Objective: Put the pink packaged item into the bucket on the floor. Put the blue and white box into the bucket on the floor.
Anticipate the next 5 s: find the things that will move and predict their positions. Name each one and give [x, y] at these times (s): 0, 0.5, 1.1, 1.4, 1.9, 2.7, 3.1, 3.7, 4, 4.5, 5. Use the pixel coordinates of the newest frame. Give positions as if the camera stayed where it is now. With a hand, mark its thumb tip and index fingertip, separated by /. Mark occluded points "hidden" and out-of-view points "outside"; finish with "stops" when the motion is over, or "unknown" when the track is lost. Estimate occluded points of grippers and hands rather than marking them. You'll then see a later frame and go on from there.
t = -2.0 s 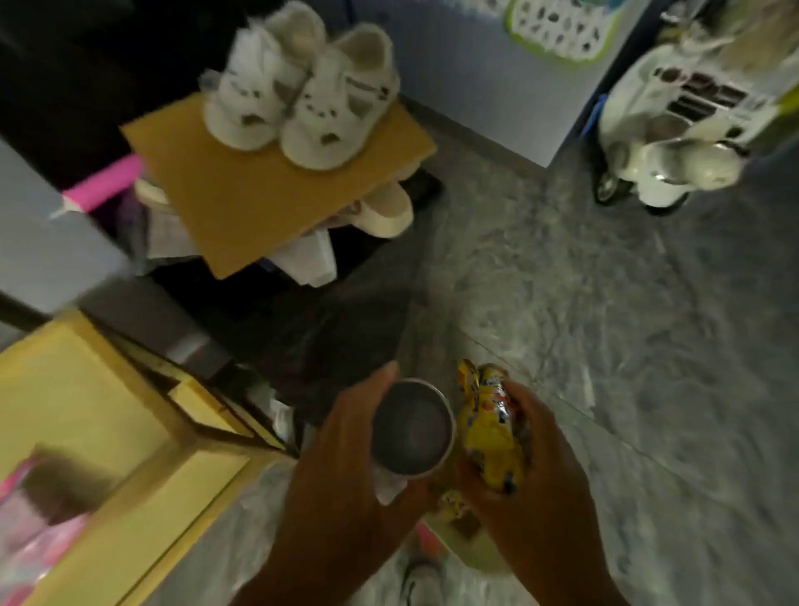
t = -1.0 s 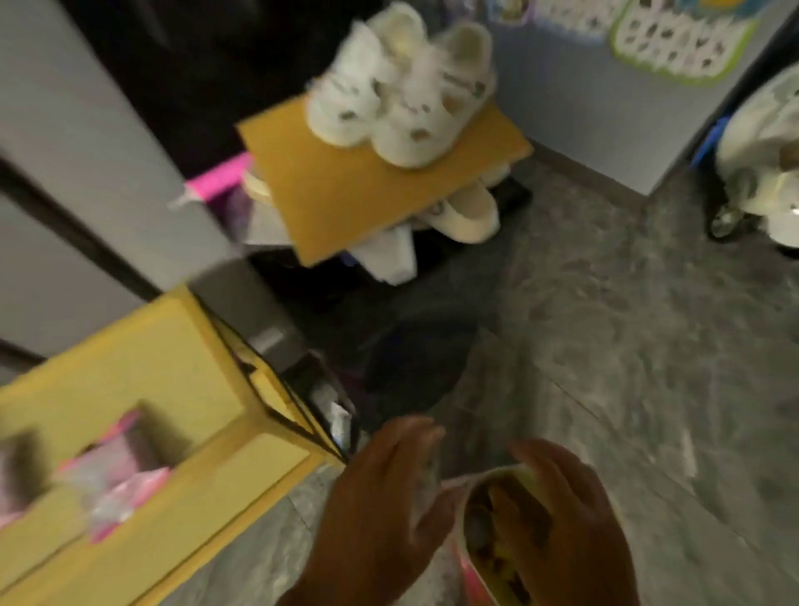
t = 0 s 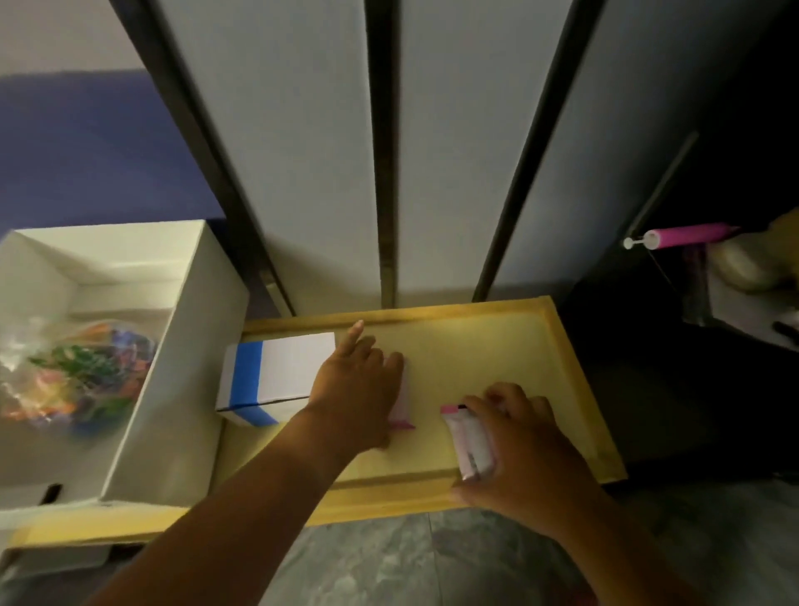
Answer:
pink and white packet: [398, 402] [464, 385] outside outside hidden hidden hidden hidden hidden hidden hidden
pink and white packet: [469, 441] [520, 453] outside outside hidden hidden hidden hidden hidden hidden hidden
blue and white box: [280, 376] [280, 376] [280, 376] [280, 376] [280, 376] [280, 376] [304, 371] outside outside outside outside
left hand: [399, 427]/[402, 343] [478, 441]/[487, 340] outside outside outside [310, 424]/[249, 317] [291, 412]/[280, 332] outside outside outside outside
right hand: [448, 494]/[457, 397] [503, 500]/[513, 418] outside outside outside [358, 457]/[389, 339] [315, 410]/[330, 322] outside outside outside outside

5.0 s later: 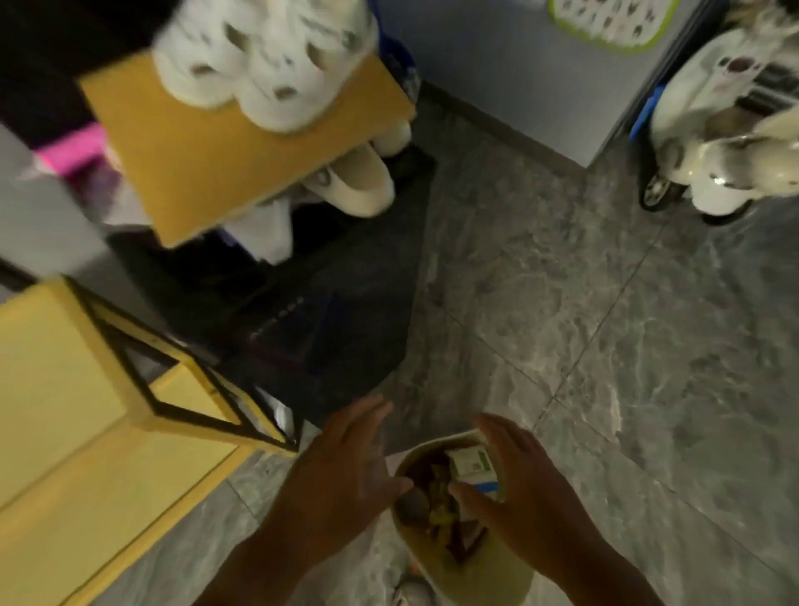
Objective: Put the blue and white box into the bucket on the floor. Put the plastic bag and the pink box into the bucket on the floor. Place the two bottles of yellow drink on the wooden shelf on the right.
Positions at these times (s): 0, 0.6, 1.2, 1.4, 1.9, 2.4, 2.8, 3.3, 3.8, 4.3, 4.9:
clear plastic bag of colorful items: outside outside outside outside outside hidden hidden hidden [446, 510] hidden hidden
flat pink and white pack: outside outside outside outside outside hidden hidden hidden [511, 532] [481, 533] hidden

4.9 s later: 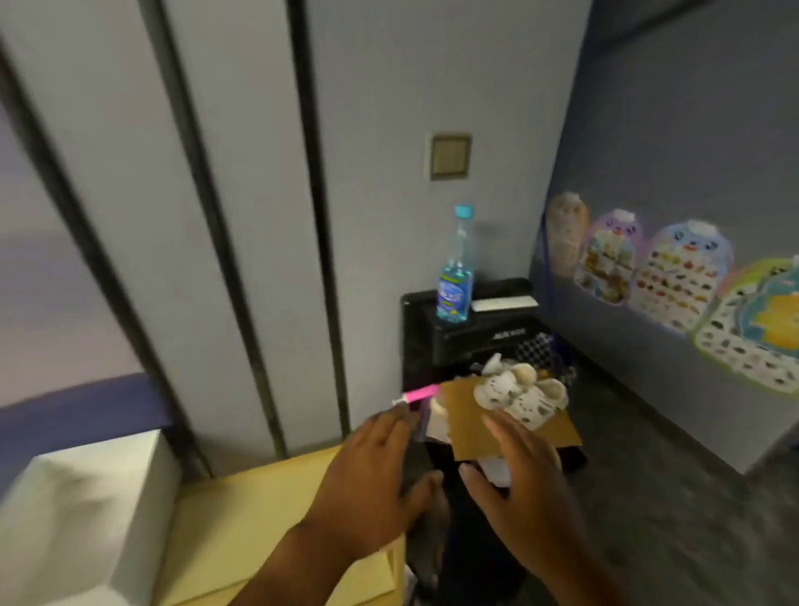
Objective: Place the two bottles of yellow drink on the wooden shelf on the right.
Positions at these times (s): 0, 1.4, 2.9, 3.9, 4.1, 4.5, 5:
bottle of yellow drink: hidden hidden outside hidden hidden outside [202, 482]
bottle of yellow drink: hidden hidden outside hidden hidden outside [251, 486]

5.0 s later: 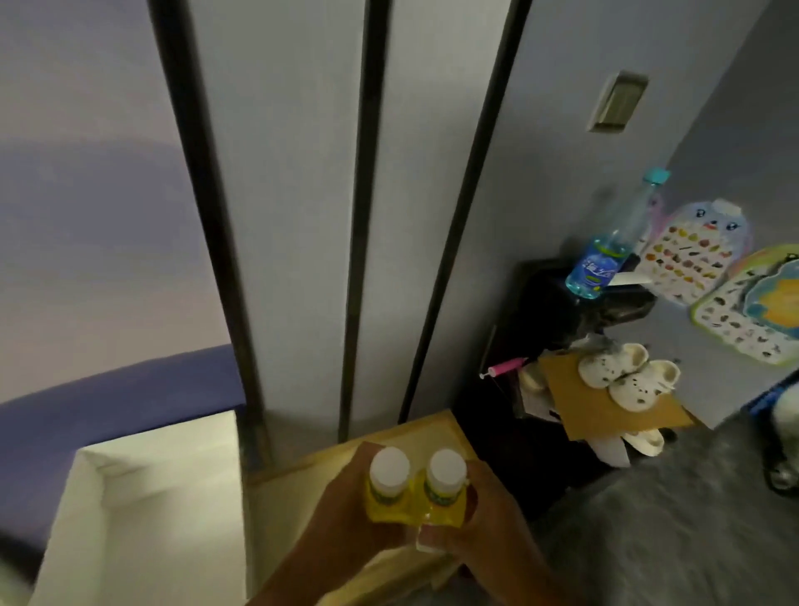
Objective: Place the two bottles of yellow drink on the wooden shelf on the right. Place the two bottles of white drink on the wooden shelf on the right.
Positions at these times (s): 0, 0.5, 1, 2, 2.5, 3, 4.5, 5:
bottle of yellow drink: [390, 492] [421, 440] [419, 431] stops
bottle of yellow drink: [443, 494] [455, 429] [450, 415] [445, 422] stops
left hand: [415, 538]/[406, 462] [453, 453]/[419, 417] [439, 440]/[418, 409] [409, 370]/[358, 328] unknown
right hand: [421, 539]/[447, 475] [445, 462]/[449, 416] [441, 442]/[439, 398] [436, 355]/[415, 310] unknown

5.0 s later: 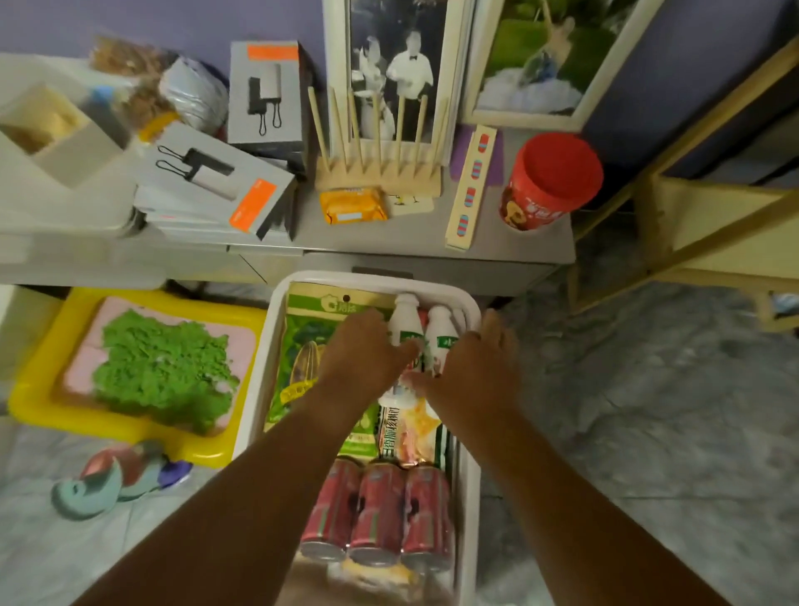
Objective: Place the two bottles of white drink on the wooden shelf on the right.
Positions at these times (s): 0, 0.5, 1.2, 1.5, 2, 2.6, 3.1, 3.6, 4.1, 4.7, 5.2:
small white drink bottle: [404, 335] [383, 353] [455, 296] hidden hidden hidden outside outside outside outside outside
small white drink bottle: [441, 342] [436, 344] [543, 304] hidden hidden hidden outside outside outside hidden hidden
left hand: [418, 344]/[391, 344] [401, 355]/[371, 326] [471, 362]/[463, 258] unknown
right hand: [401, 370]/[460, 333] [413, 362]/[465, 332] [488, 342]/[560, 265] unknown

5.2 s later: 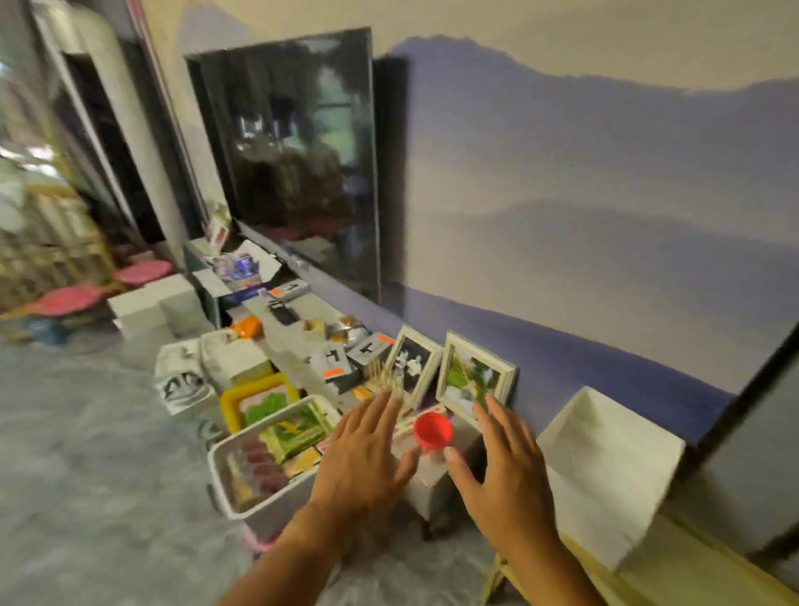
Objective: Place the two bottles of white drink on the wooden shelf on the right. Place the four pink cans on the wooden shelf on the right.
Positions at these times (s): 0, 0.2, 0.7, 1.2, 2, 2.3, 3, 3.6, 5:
four-pack of pink cans: [253, 470] [253, 470] [253, 470] [253, 470] [253, 470] [253, 471] [254, 458] [294, 395] outside
left hand: [422, 442]/[402, 389] [253, 425]/[241, 376] [211, 374]/[208, 343] [241, 345]/[257, 325] [219, 435]/[253, 417] [231, 452]/[251, 450] [227, 449]/[261, 430] [258, 381]/[286, 355] outside
right hand: [448, 450]/[477, 401] [277, 433]/[311, 385] [243, 385]/[273, 363] [260, 367]/[293, 360] [227, 468]/[273, 454] [240, 485]/[274, 466] [240, 473]/[274, 447] [265, 417]/[302, 404] outside

